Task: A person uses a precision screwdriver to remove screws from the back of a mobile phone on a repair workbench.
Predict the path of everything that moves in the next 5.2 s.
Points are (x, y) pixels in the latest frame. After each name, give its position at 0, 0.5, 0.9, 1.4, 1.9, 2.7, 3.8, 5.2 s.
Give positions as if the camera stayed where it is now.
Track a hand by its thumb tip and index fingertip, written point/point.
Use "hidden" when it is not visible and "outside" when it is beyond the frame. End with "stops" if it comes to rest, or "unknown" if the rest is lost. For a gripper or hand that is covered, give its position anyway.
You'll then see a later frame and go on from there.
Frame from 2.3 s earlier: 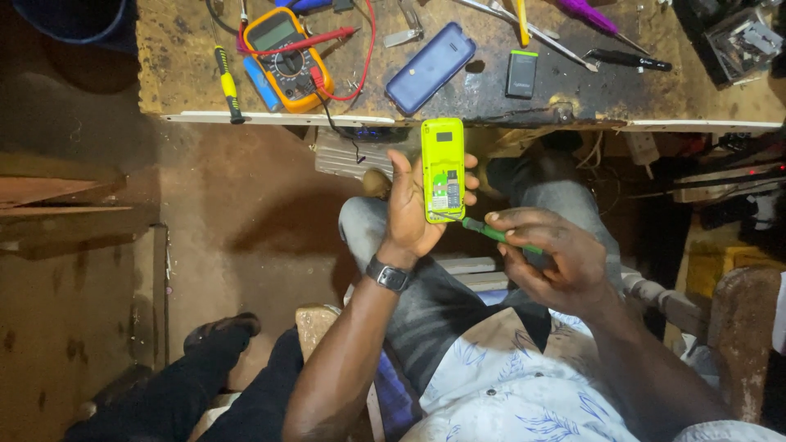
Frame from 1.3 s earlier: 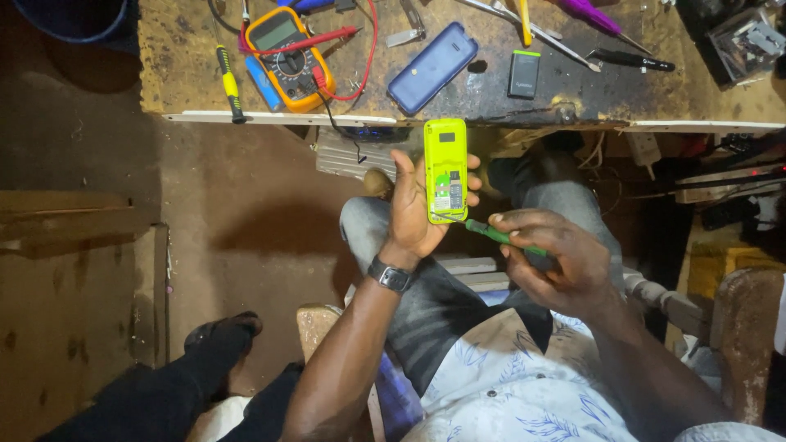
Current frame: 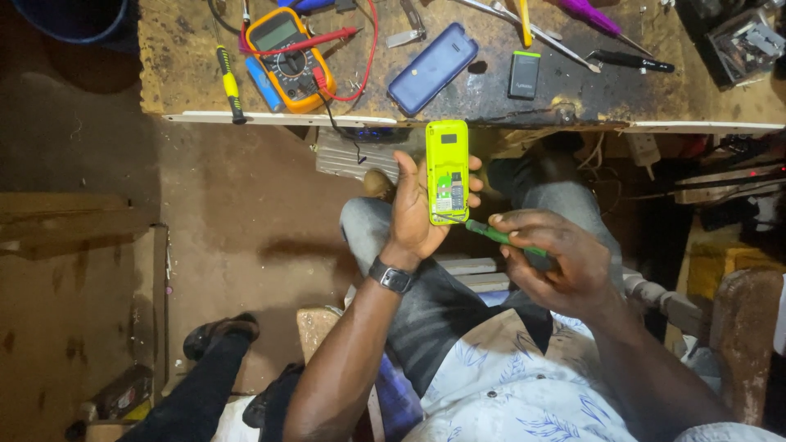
green precision screwdriver: (493, 233) (486, 237) (470, 234) (463, 228) (456, 225) (445, 227) (477, 230) (553, 216)
left hand: (395, 156)/(458, 151) (397, 157)/(459, 152) (393, 158)/(458, 152) (389, 160)/(458, 154) (385, 162)/(451, 155) (384, 165)/(445, 158) (390, 160)/(447, 159) (455, 171)/(455, 145)
right hand: (497, 244)/(505, 236) (487, 245)/(492, 244) (483, 266)/(477, 268) (476, 251)/(477, 251) (457, 246)/(465, 236) (448, 243)/(459, 239) (465, 232)/(478, 227) (567, 223)/(590, 217)

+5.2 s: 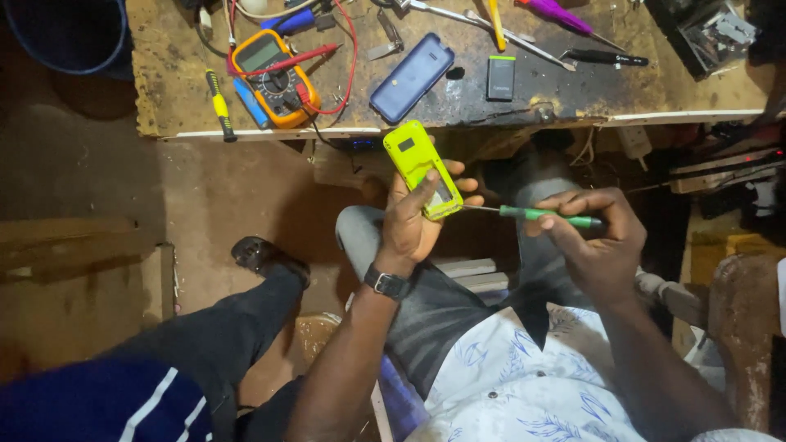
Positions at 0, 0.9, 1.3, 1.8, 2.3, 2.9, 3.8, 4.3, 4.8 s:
green precision screwdriver: (531, 214) (537, 208) (544, 201) (540, 201) (540, 208) (531, 221) (514, 222) (504, 221) (496, 213)
left hand: (434, 175)/(434, 151) (446, 181)/(443, 157) (461, 194)/(456, 163) (463, 193)/(455, 163) (464, 192)/(454, 163) (444, 179)/(442, 158) (450, 181)/(447, 155) (451, 179)/(448, 155) (439, 176)/(434, 155)
right hand: (545, 220)/(566, 212) (553, 212)/(570, 206) (564, 204)/(579, 199) (559, 204)/(573, 202) (550, 218)/(575, 212) (537, 240)/(560, 227) (510, 239)/(526, 232) (500, 244)/(512, 244) (491, 229)/(500, 215)

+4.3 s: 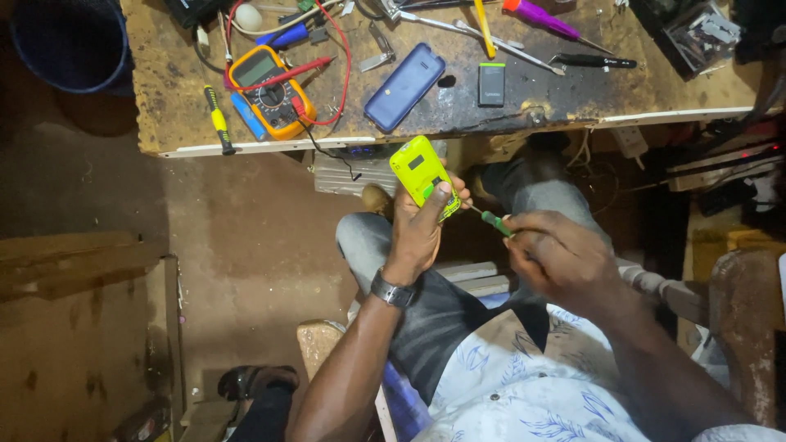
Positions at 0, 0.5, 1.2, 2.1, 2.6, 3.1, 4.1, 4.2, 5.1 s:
lime green mobile phone: (425, 179) (414, 177) (401, 175) (394, 174) (395, 166) (414, 174) (400, 175) (392, 175) (378, 174)
green precision screwdriver: (499, 223) (487, 215) (480, 205) (478, 196) (517, 19) (534, 37) stops
black phone battery with green stripe: (491, 85) (491, 85) (491, 85) (491, 85) (491, 85) (482, 126) (411, 190) (404, 191) (388, 186)
left hand: (447, 184)/(444, 160) (436, 181)/(430, 160) (424, 175)/(412, 163) (417, 175)/(407, 161) (425, 175)/(410, 154) (372, 175)/(434, 159) (401, 169)/(411, 167) (392, 170)/(402, 166) (346, 176)/(390, 153)
right hand: (497, 246)/(509, 246) (487, 232)/(496, 217) (468, 210)/(498, 211) (466, 205)/(471, 191) (500, 75)/(499, 58) (474, 131)/(483, 85) (431, 159)/(421, 157) (439, 128)/(431, 122) (417, 106)/(432, 83)

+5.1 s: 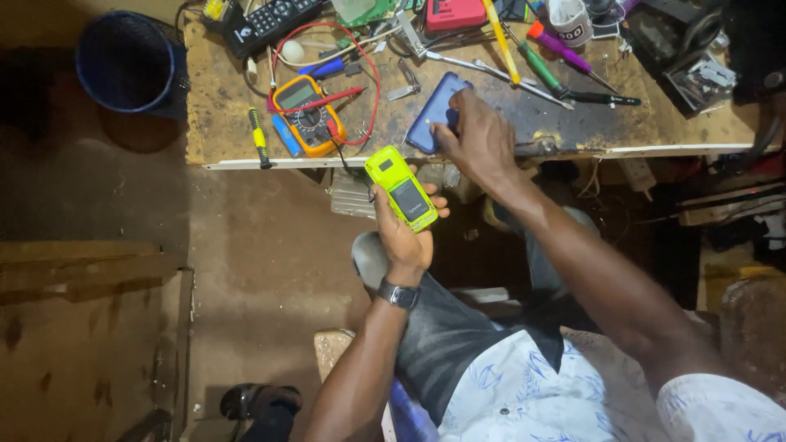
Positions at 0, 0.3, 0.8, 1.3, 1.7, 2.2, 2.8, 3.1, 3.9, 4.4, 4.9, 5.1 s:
lime green mobile phone: (402, 189) (403, 189) (415, 189) (417, 186) (452, 201) (467, 208) (440, 196) (459, 206) (505, 254) (488, 245) (479, 236) (482, 224)
blue phone back cover: (436, 113) (438, 115) (426, 161) (419, 181) (453, 201) (468, 208) (441, 196) (461, 207) (505, 255) (489, 246) (482, 237) (485, 222)
left hand: (373, 189)/(412, 171) (377, 189)/(414, 171) (395, 189)/(414, 174) (416, 187)/(425, 176) (464, 209)/(469, 193) (486, 222)/(485, 215) (432, 191)/(465, 177) (452, 198)/(483, 191) (516, 241)/(514, 243) (486, 226)/(502, 233) (447, 211)/(497, 222) (450, 199)/(499, 211)
right hand: (439, 130)/(453, 111) (455, 119)/(458, 104) (445, 180)/(445, 172) (428, 210)/(426, 204) (466, 179)/(459, 159) (475, 179)/(461, 167) (464, 220)/(461, 237) (479, 230)/(473, 219) (520, 272)/(528, 284) (573, 245)/(568, 245) (538, 189)/(560, 186) (534, 181)/(553, 180)

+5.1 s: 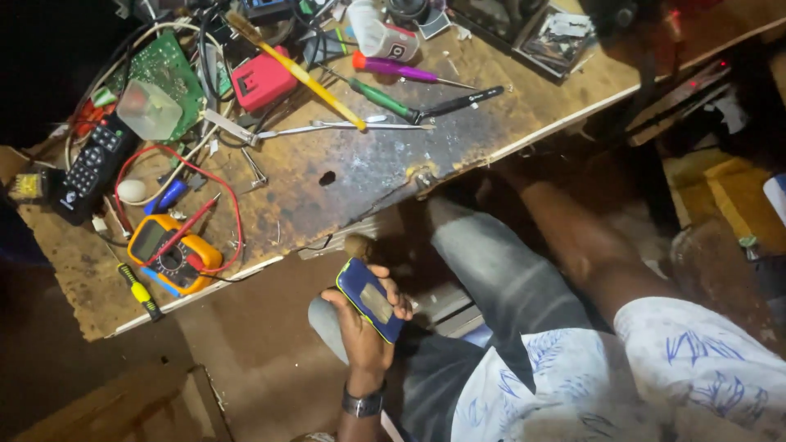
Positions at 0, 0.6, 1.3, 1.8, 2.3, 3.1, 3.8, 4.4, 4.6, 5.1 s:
lime green mobile phone: (370, 301) (376, 300) (381, 296) (382, 295) (383, 293) (382, 290) (385, 324) (367, 341) (355, 351) (355, 381)
blue phone back cover: (371, 300) (377, 300) (382, 295) (383, 294) (386, 292) hidden hidden hidden hidden hidden
charging cable: hidden hidden hidden hidden hidden (506, 200) (418, 394) (424, 401) (420, 400) (540, 368)
left hand: (323, 294)/(385, 275) (332, 291)/(392, 276) (337, 285)/(392, 269) (340, 282)/(394, 268) (345, 283)/(398, 271) (376, 278)/(381, 268) (361, 309)/(391, 301) (337, 345)/(322, 334) (327, 359)/(292, 359) (338, 376)/(286, 377)
right hand: (465, 160)/(483, 151) (507, 149)/(521, 148) (499, 178)/(509, 150) (498, 167)/(504, 155) (501, 165)/(507, 160) (506, 201)/(515, 192) (427, 401)/(436, 395) (433, 400)/(445, 409) (431, 400)/(443, 409) (418, 402)/(418, 375)

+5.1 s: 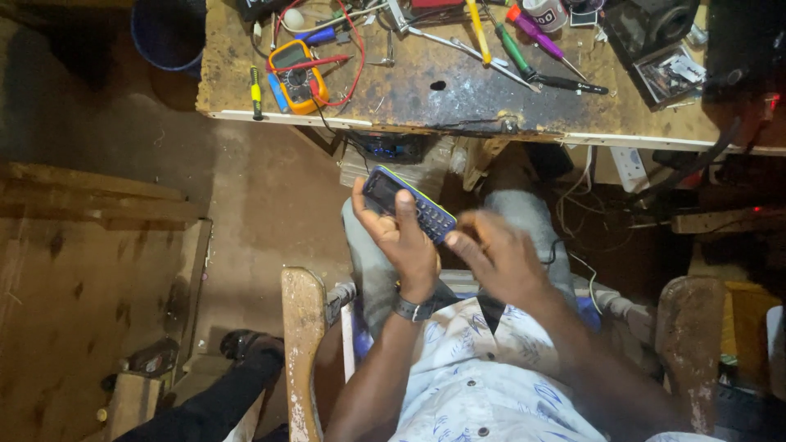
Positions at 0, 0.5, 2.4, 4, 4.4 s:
lime green mobile phone: (410, 205) (462, 187) (548, 161) hidden hidden
charging cable: (551, 252) (512, 254) hidden hidden hidden
left hand: (401, 194)/(358, 183) (411, 212)/(400, 177) (339, 241)/(332, 235) (327, 249)/(320, 249) (333, 248)/(326, 251)
right hand: (451, 234)/(455, 226) (468, 194)/(456, 176) (558, 150)/(533, 148) unknown

